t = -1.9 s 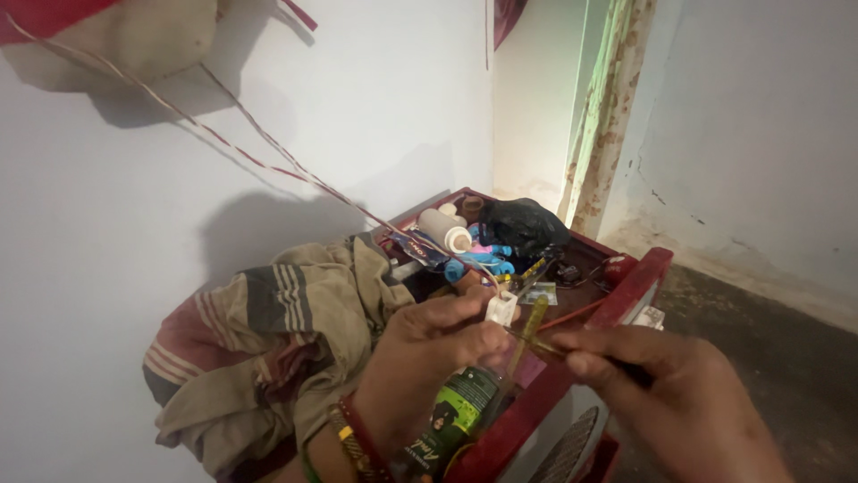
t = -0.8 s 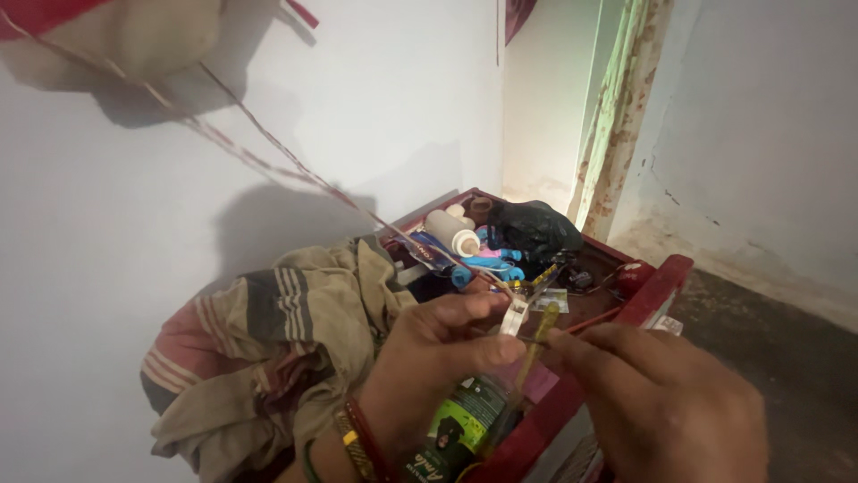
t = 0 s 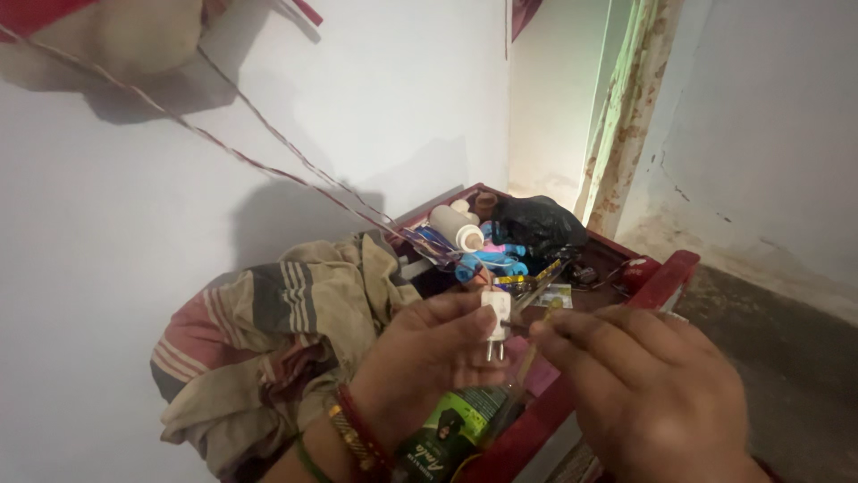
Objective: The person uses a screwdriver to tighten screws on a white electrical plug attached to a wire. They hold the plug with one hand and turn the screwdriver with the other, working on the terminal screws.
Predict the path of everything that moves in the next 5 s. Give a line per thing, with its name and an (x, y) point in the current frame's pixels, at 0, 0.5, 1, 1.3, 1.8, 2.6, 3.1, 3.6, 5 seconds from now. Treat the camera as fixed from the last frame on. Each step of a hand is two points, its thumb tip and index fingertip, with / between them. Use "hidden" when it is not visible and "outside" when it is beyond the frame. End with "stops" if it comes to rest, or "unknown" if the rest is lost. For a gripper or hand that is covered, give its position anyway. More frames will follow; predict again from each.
white two-pin plug with twisted wire: (496, 315) (492, 316) (488, 311) (486, 326) (496, 318) (487, 315) (520, 322) (544, 334) (502, 331)
yellow tester screwdriver: (527, 326) (517, 332) (515, 334) (509, 336) (521, 334) (549, 363) (614, 365) (599, 344) (592, 394)
white plug cover: (499, 314) (495, 314) (494, 311) (489, 324) (501, 317) (488, 314) (523, 321) (547, 335) (507, 328)
left hand: (486, 314)/(504, 311) (482, 329)/(494, 302) (486, 338)/(495, 305) (476, 319)/(493, 323) (495, 335)/(497, 318) (492, 326)/(496, 299) (492, 310)/(525, 299) (520, 340)/(532, 295) (471, 318)/(504, 300)
right hand: (577, 370)/(549, 324) (566, 377)/(537, 326) (556, 373)/(528, 322) (568, 390)/(525, 330) (560, 359)/(534, 330) (545, 382)/(547, 334) (619, 386)/(612, 352) (555, 380)/(584, 323) (595, 411)/(600, 386)

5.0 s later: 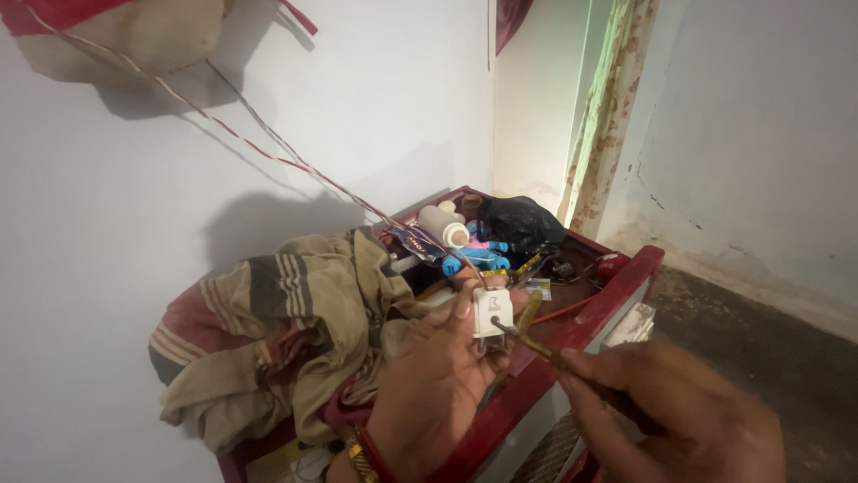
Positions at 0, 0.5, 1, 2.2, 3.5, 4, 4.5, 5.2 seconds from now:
yellow tester screwdriver: (570, 368) (567, 363) (564, 365) (552, 354) (547, 334) (550, 340) (534, 331) (525, 331)
left hand: (462, 302)/(493, 286) (469, 307)/(491, 287) (465, 307)/(491, 294) (472, 298)/(503, 299) (475, 296)/(489, 282) (478, 304)/(498, 292) (478, 305)/(495, 310) (473, 311)/(490, 313)
right hand: (572, 382)/(577, 360) (574, 380)/(581, 355) (568, 383)/(576, 361) (561, 378)/(569, 361) (560, 360)/(558, 329) (562, 365)/(553, 335) (604, 383)/(558, 325) (582, 392)/(548, 325)

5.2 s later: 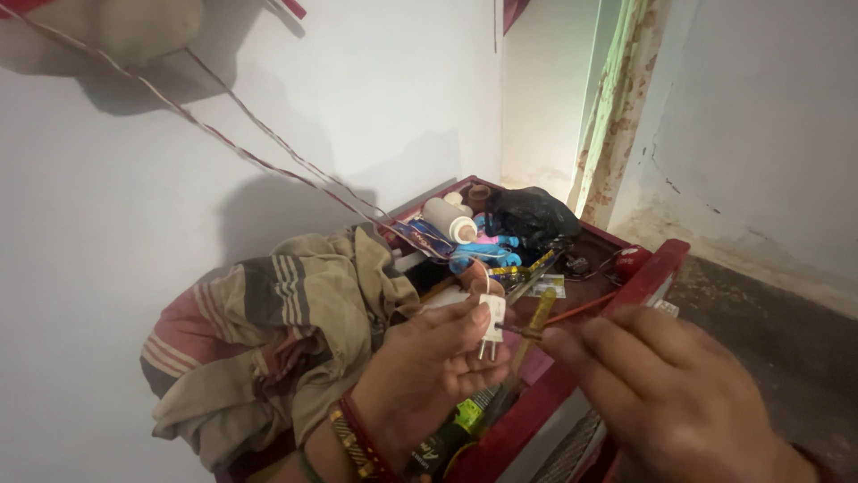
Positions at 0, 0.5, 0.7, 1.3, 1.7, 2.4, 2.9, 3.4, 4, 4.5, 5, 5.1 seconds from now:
white two-pin plug with twisted wire: (491, 319) (494, 321) (502, 323) (509, 324) (511, 326) (513, 331) (504, 332) (483, 335) (495, 335) (497, 335) (498, 329) (503, 329)
yellow tester screwdriver: (535, 334) (552, 339) (557, 340) (546, 336) (546, 337) (555, 338) (525, 349) (550, 370) (582, 356) (581, 359) (589, 378) (588, 372)
white plug cover: (495, 318) (500, 321) (507, 323) (513, 324) (516, 326) (519, 330) (505, 328) (485, 332) (498, 332) (501, 335) (500, 326) (504, 326)
left hand: (479, 312)/(497, 312) (484, 316)/(502, 313) (489, 319)/(506, 312) (498, 323)/(509, 314) (505, 325)/(518, 316) (510, 336)/(521, 319) (517, 341)/(535, 323) (498, 341)/(505, 317) (476, 326)/(498, 303) (484, 332)/(501, 301) (469, 318)/(502, 305) (473, 318)/(508, 305)
right hand: (597, 398)/(560, 328) (568, 358)/(563, 329) (579, 351)/(573, 328) (594, 364)/(559, 336) (595, 357)/(570, 333) (592, 356)/(590, 335) (553, 393)/(543, 342) (574, 382)/(541, 348) (586, 374)/(559, 337) (596, 391)/(563, 352) (596, 405)/(577, 361) (598, 400)/(585, 357)

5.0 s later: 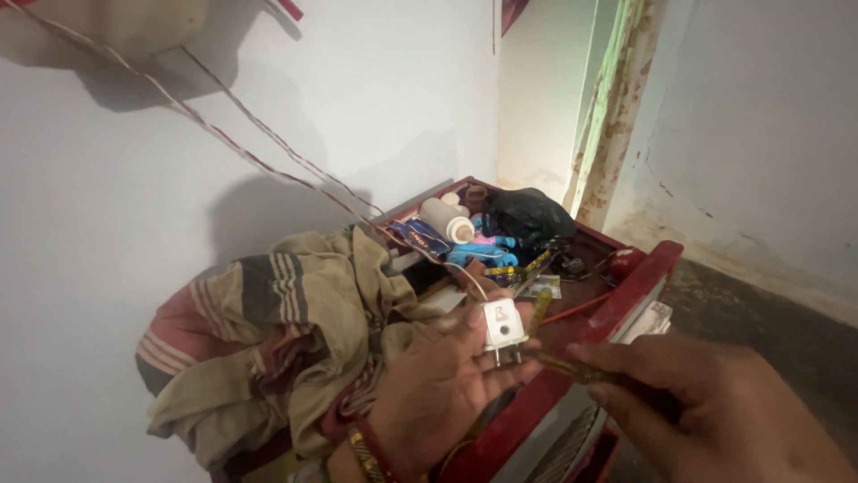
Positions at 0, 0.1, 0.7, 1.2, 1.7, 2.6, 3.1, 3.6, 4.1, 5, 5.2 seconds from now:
white two-pin plug with twisted wire: (501, 325) (506, 324) (505, 326) (502, 324) (499, 320) (504, 328) (514, 321) (514, 325) (506, 332) (526, 340) (521, 340)
yellow tester screwdriver: (590, 373) (589, 367) (588, 362) (585, 357) (585, 352) (572, 342) (592, 350) (582, 353) (565, 340) (551, 347) (547, 350)
white plug cover: (503, 322) (507, 321) (508, 323) (506, 324) (503, 319) (508, 328) (519, 322) (519, 327) (512, 330) (532, 337) (528, 339)
left hand: (473, 314)/(505, 302) (477, 313)/(511, 301) (479, 315)/(510, 301) (484, 322)/(505, 303) (489, 322)/(503, 298) (497, 328)/(508, 305) (514, 350)/(519, 308) (515, 356)/(515, 312) (499, 324)/(511, 305) (519, 334)/(528, 318) (518, 346)/(520, 315)
right hand: (597, 399)/(578, 356) (599, 394)/(586, 353) (598, 386)/(580, 343) (588, 383)/(564, 341) (587, 378)/(570, 340) (603, 364)/(580, 337) (596, 369)/(587, 341) (593, 376)/(590, 345) (610, 366)/(585, 334) (624, 388)/(568, 330) (621, 385)/(570, 335)

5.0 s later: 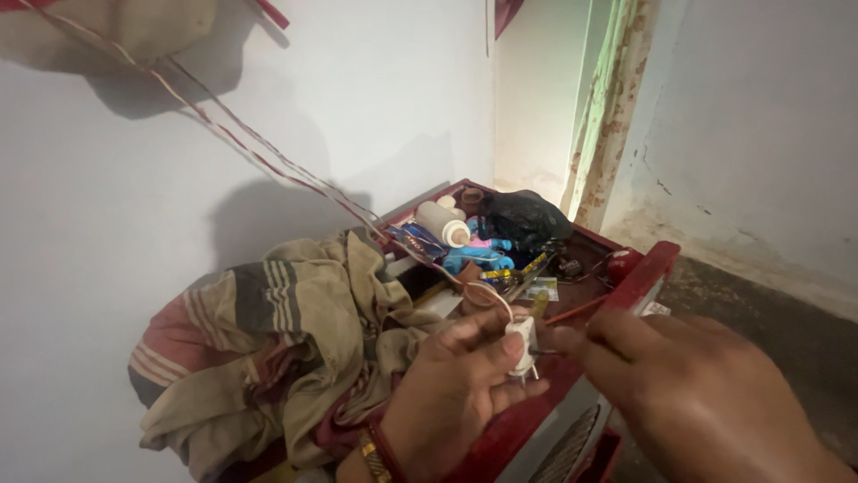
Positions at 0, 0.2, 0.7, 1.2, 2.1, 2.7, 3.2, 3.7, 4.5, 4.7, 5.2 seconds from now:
white two-pin plug with twisted wire: (521, 345) (516, 345) (514, 340) (478, 369) (499, 386) (504, 383) (506, 387) (499, 388) (483, 373) (481, 369) (486, 361)
yellow tester screwdriver: (547, 352) (543, 355) (539, 355) (556, 362) (590, 368) (633, 392) (578, 329) (556, 337) (597, 334) (586, 344) (556, 351)
white plug cover: (527, 342) (523, 344) (520, 340) (484, 363) (534, 366) (572, 330) (529, 329) (509, 337) (556, 328) (535, 348) (506, 358)
left hand: (514, 339)/(522, 322) (513, 352)/(514, 320) (520, 365)/(522, 327) (463, 372)/(475, 342) (485, 384)/(501, 347) (468, 381)/(495, 344) (468, 381)/(497, 349) (474, 374)/(500, 354) (456, 352)/(482, 348) (454, 351)/(477, 348) (467, 359)/(494, 344)
right hand: (621, 392)/(564, 334) (618, 389)/(566, 339) (603, 386)/(563, 343) (519, 396)/(520, 338) (544, 401)/(545, 352) (590, 356)/(575, 326) (531, 357)/(529, 327) (512, 361)/(508, 340) (554, 355)/(542, 323) (543, 388)/(559, 344) (511, 390)/(540, 350)

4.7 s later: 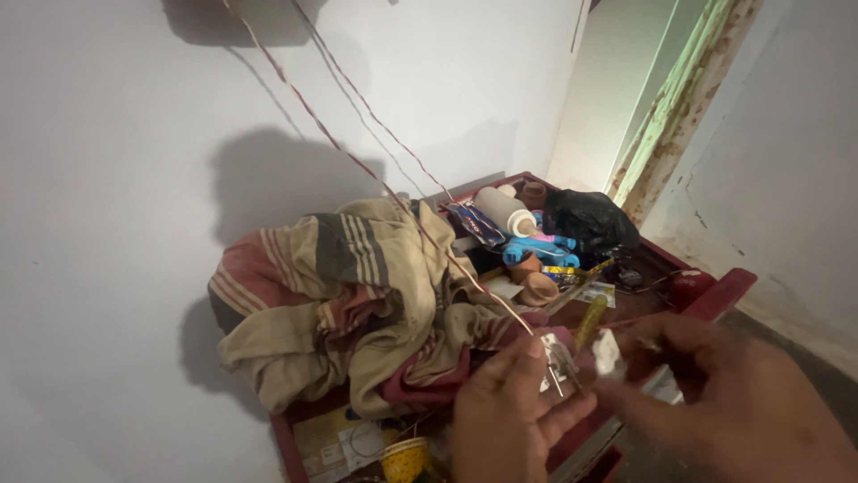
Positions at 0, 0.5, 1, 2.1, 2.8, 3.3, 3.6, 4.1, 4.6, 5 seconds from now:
white two-pin plug with twisted wire: (552, 362) (557, 355) (573, 349) (590, 352) (611, 360) (614, 350) (611, 363) (597, 364) stops
yellow tester screwdriver: (666, 360) (641, 359) (650, 350) (673, 354) (680, 343) (716, 365) (703, 352) (682, 349) (701, 369) (697, 369)
white plug cover: (606, 353) (583, 356) (591, 350) (606, 352) (633, 361) (625, 343) (620, 359) (603, 356) stops
left hand: (529, 338)/(547, 340) (542, 348)/(565, 340) (549, 339)/(570, 336) (587, 364)/(603, 340) (615, 386)/(631, 363) (606, 349)/(640, 345) (600, 356)/(626, 351) (583, 348)/(618, 349) (575, 335)/(619, 338) (571, 335)/(615, 344)
right hand: (613, 394)/(630, 354) (588, 389)/(617, 356) (595, 383)/(630, 336) (615, 391)/(642, 349) (646, 404)/(642, 339) (662, 385)/(634, 309) (654, 387)/(629, 326) (636, 374)/(622, 334) (649, 395)/(625, 332) (641, 399)/(619, 336)

